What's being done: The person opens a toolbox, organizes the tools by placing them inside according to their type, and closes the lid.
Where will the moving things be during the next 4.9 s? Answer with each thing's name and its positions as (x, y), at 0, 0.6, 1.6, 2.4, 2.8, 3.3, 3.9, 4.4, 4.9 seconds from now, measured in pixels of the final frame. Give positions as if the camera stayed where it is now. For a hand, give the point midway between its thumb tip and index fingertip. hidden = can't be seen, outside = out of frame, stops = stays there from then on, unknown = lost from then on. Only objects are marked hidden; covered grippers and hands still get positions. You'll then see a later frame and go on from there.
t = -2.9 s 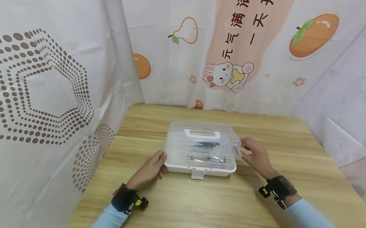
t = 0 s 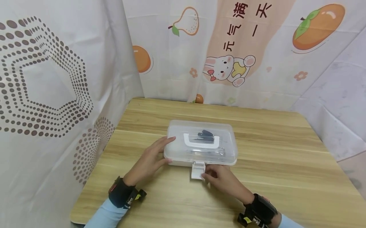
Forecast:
white toolbox with clear lid: (201, 144) (201, 145) (201, 145) (201, 144) (201, 145) (202, 145) (207, 143) (250, 131) (268, 125)
left hand: (175, 150) (176, 151) (176, 151) (176, 151) (176, 151) (173, 149) (183, 150) (226, 136) (245, 132)
right hand: (205, 179) (208, 168) (207, 167) (204, 170) (205, 168) (232, 165) (233, 155) (276, 150) unknown

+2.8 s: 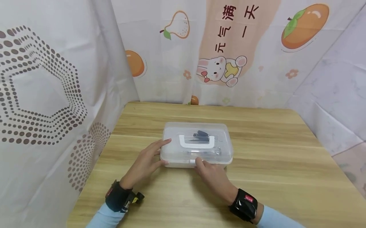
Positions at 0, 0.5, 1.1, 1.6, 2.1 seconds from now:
white toolbox with clear lid: (196, 146) (197, 146) (202, 143) (244, 130) (261, 124)
left hand: (171, 153) (168, 151) (178, 151) (221, 136) (239, 131)
right hand: (200, 169) (228, 165) (228, 155) (270, 147) unknown

